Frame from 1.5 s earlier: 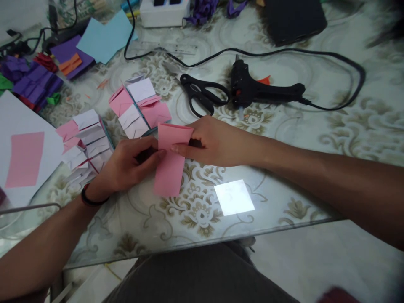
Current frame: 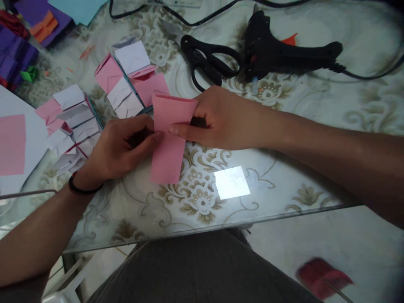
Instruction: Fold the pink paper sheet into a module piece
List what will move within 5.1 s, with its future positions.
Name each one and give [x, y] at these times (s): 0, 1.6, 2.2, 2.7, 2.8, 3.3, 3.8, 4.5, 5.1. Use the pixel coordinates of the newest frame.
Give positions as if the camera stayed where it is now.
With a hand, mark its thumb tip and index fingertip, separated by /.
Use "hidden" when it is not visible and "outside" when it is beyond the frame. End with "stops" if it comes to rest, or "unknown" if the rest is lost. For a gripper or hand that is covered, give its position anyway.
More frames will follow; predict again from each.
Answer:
right hand: [168, 130]/[192, 135] [169, 130]/[194, 134] [169, 130]/[195, 133] [170, 131]/[193, 134] [169, 131]/[193, 134] [169, 130]/[196, 133] [170, 129]/[194, 134] [171, 129]/[203, 129] [171, 130]/[206, 130]

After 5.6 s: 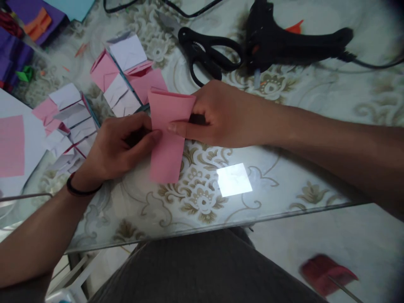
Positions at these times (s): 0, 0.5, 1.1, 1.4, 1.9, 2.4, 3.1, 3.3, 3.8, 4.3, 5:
folded pink paper sheet: [169, 136] [168, 138] [168, 138] [168, 136] [166, 143] stops
right hand: [168, 127]/[198, 132] [167, 129]/[193, 133] [166, 130]/[195, 131] [168, 130]/[196, 131] [166, 129]/[183, 136] [164, 130]/[183, 135] [164, 130]/[185, 135] [165, 130]/[183, 136] [165, 129]/[184, 135] [166, 129]/[182, 135] [162, 131]/[186, 134]

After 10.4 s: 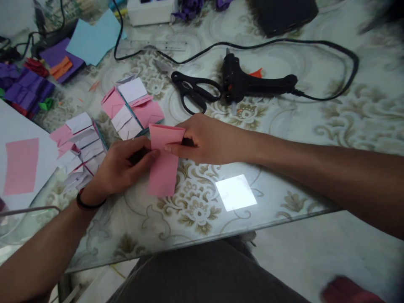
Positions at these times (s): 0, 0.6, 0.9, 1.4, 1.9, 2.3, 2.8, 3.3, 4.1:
right hand: [166, 148]/[188, 150] [166, 148]/[185, 152] [165, 149]/[186, 150] [166, 148]/[187, 150] [167, 148]/[187, 150] [165, 147]/[185, 151] [167, 149]/[185, 151] [167, 149]/[186, 151] [169, 148]/[196, 147]

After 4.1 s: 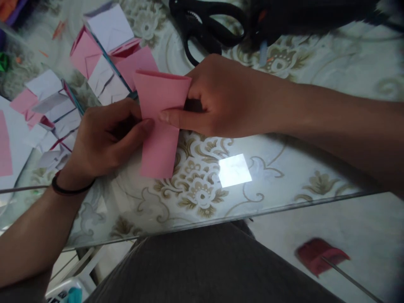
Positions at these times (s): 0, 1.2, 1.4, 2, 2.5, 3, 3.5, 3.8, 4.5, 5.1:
folded pink paper sheet: [161, 125] [162, 120] [162, 120] [162, 119] [162, 118] [163, 117] [163, 114] [164, 113] [158, 135] [157, 138]
right hand: [163, 118]/[201, 113] [166, 118]/[205, 110] [165, 117]/[202, 112] [161, 119]/[199, 114] [160, 118]/[201, 114] [159, 115]/[201, 110] [160, 113]/[203, 110] [161, 116]/[196, 114] [157, 121]/[181, 123] [156, 117]/[178, 124]

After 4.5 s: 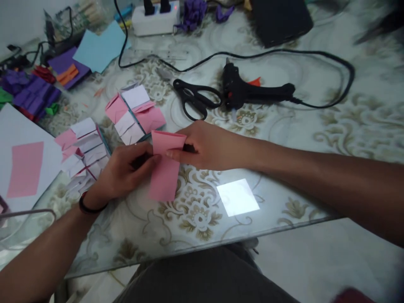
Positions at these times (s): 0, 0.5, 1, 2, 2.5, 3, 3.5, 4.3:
right hand: [166, 156]/[183, 158] [166, 154]/[181, 158] [165, 154]/[179, 159] [165, 154]/[180, 158] [166, 154]/[181, 158] [166, 154]/[180, 158] [165, 154]/[175, 159] [166, 154]/[176, 159]

